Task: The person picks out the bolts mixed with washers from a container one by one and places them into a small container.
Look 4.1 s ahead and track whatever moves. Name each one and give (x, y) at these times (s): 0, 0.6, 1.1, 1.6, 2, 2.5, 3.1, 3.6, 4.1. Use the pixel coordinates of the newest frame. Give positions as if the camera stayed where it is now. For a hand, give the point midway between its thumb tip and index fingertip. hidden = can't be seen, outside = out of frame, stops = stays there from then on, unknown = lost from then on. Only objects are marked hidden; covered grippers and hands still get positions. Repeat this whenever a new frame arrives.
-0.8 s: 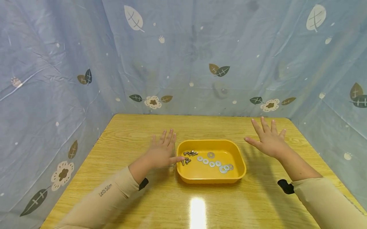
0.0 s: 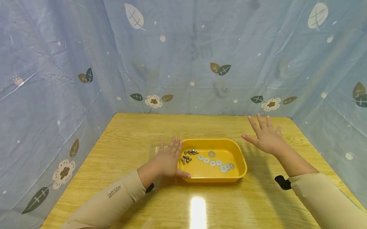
right hand: (248, 126) (230, 122) (212, 123) (203, 129) (198, 137) (199, 142) (199, 151) (200, 156) (200, 157)

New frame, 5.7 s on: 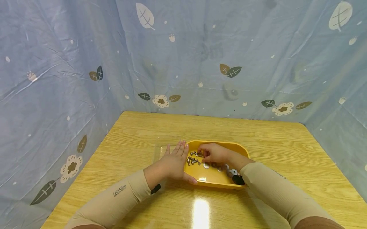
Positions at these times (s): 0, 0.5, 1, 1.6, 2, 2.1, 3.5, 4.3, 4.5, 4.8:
small silver bolt: (199, 156) (199, 155) (200, 158) hidden hidden hidden (202, 157) (202, 152) (204, 146) (208, 142)
right hand: (201, 159) (201, 159) (203, 162) (199, 160) (202, 161) (203, 161) (203, 161) (203, 154) (204, 149) (208, 145)

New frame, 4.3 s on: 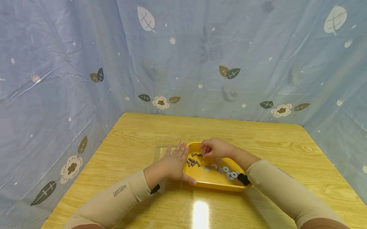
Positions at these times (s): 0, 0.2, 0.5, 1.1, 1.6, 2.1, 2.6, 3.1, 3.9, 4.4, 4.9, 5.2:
small silver bolt: (202, 153) (204, 147) (208, 142) (209, 139) (208, 136) (202, 131) (189, 127) (170, 130) (166, 150) (163, 163) hidden hidden
right hand: (203, 154) (204, 149) (208, 145) (210, 143) (209, 138) (203, 134) (189, 129) (170, 133) (166, 138) (172, 135) (188, 133) (201, 132)

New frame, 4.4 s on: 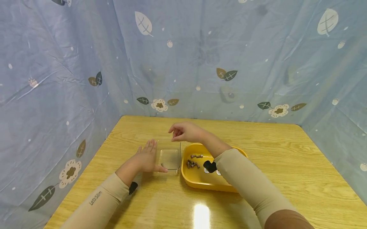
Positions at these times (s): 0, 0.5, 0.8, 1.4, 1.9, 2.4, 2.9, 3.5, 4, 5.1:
left hand: (162, 156) (162, 156) (162, 156) (162, 156) (177, 152) (191, 162) stops
right hand: (171, 137) (187, 135) (199, 134) (217, 135) (215, 137) (211, 140) (206, 144) (204, 157) (205, 161) (203, 162)

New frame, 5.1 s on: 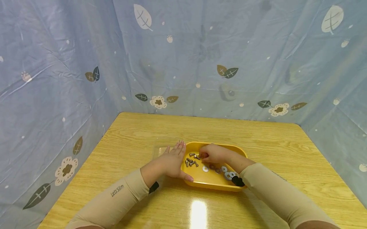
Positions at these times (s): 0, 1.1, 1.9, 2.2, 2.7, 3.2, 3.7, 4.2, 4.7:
small silver bolt: (198, 157) (200, 159) (202, 157) (203, 158) (201, 154) (207, 138) (210, 135) stops
right hand: (202, 161) (201, 162) (201, 161) (202, 161) (202, 158) (208, 141) (211, 137) stops

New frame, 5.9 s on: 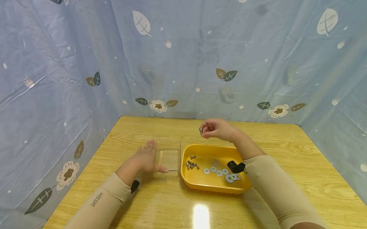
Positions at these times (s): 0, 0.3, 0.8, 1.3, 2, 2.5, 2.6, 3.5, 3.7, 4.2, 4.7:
small silver bolt: (201, 131) (190, 132) (176, 135) (172, 141) (177, 168) (177, 168) (177, 168) (177, 168) (177, 168) hidden hidden
right hand: (202, 134) (191, 135) (176, 138) (172, 144) (174, 144) (183, 143) (188, 143) (206, 144) (205, 145) (204, 147) (201, 155)

